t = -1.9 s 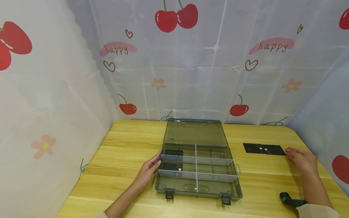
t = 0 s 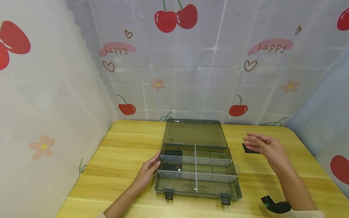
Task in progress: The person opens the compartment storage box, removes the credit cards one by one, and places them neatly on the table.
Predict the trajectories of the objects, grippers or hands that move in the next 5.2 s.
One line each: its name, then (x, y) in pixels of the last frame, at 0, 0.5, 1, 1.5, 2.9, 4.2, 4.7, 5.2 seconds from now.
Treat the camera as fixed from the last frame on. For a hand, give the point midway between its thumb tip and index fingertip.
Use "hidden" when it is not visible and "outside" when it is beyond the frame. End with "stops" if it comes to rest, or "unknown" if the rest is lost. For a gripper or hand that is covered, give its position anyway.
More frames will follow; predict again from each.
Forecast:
right hand: (249, 136) (237, 140) (220, 140) (206, 139) (186, 145) (183, 148) (182, 148) (181, 145)

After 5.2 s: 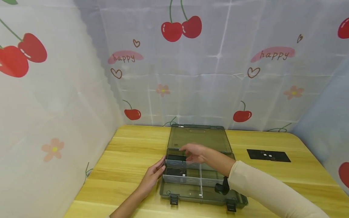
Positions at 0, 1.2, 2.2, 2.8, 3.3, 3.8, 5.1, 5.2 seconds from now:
plain black credit card: (177, 159) (176, 156) (175, 154) (179, 152) (184, 152) (189, 155) (213, 159) (215, 158)
right hand: (185, 149) (185, 153) (183, 151) (189, 149) (194, 149) (200, 152) (225, 155) (227, 155)

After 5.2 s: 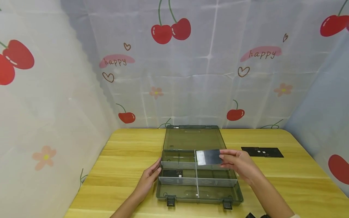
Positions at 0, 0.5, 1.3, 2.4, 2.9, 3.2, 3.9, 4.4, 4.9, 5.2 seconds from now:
plain black credit card: (209, 157) (219, 152) (230, 149) (249, 148) (253, 153) (255, 155) (260, 159) (259, 161) stops
right hand: (221, 153) (231, 150) (243, 148) (261, 148) (265, 153) (268, 155) (272, 159) stops

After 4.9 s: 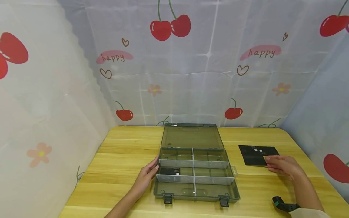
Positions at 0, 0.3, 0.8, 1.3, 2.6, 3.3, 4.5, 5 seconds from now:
right hand: (265, 159) (266, 159) (267, 159) (269, 155) (255, 164) (253, 172) (251, 154) (229, 154)

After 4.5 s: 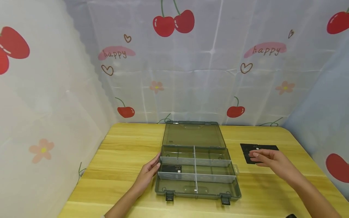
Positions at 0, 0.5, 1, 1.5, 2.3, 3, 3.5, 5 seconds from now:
right hand: (253, 153) (232, 152) (210, 155) (196, 158) (184, 159) (182, 161) (182, 160) (184, 159)

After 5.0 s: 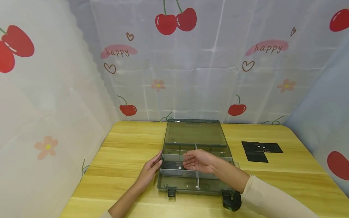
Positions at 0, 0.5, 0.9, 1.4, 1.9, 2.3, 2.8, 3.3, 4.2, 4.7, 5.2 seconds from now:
black credit card with chip: (173, 165) (173, 165) (172, 165) (172, 164) (171, 164) (170, 163) (169, 163) (169, 163) (172, 162) (177, 160) (181, 159)
right hand: (186, 156) (184, 157) (183, 158) (185, 158) (182, 159) (179, 158) (176, 158) (175, 158) (182, 157) (187, 155) (191, 155)

